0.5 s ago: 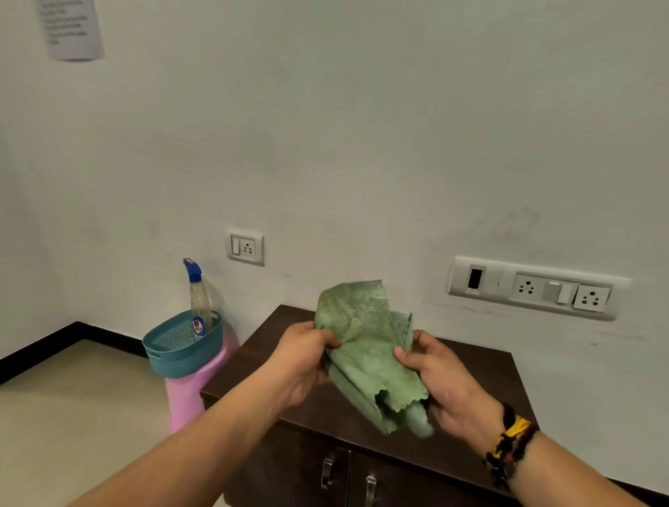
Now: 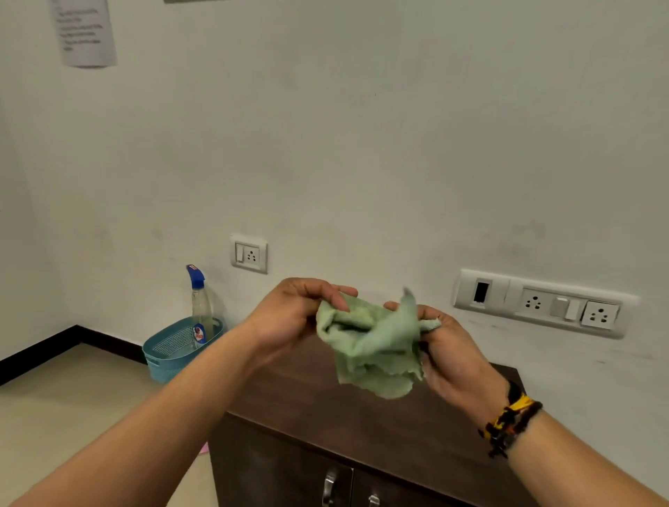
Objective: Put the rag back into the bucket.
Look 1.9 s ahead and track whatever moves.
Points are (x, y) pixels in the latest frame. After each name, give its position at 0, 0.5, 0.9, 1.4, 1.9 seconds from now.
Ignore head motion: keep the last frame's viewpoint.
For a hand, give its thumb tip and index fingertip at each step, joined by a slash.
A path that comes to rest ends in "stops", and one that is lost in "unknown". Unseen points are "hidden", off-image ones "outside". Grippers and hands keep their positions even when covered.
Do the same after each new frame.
green cloth rag: (376, 343) (349, 349) (333, 364) (245, 301) (194, 301)
left hand: (327, 319)/(348, 312) (337, 322)/(357, 313) (326, 333)/(326, 332) (235, 279)/(237, 279) (185, 301)/(184, 296)
right hand: (397, 334)/(400, 326) (370, 314)/(355, 315) (336, 357)/(336, 345) (273, 294)/(275, 296) (253, 297)/(254, 299)

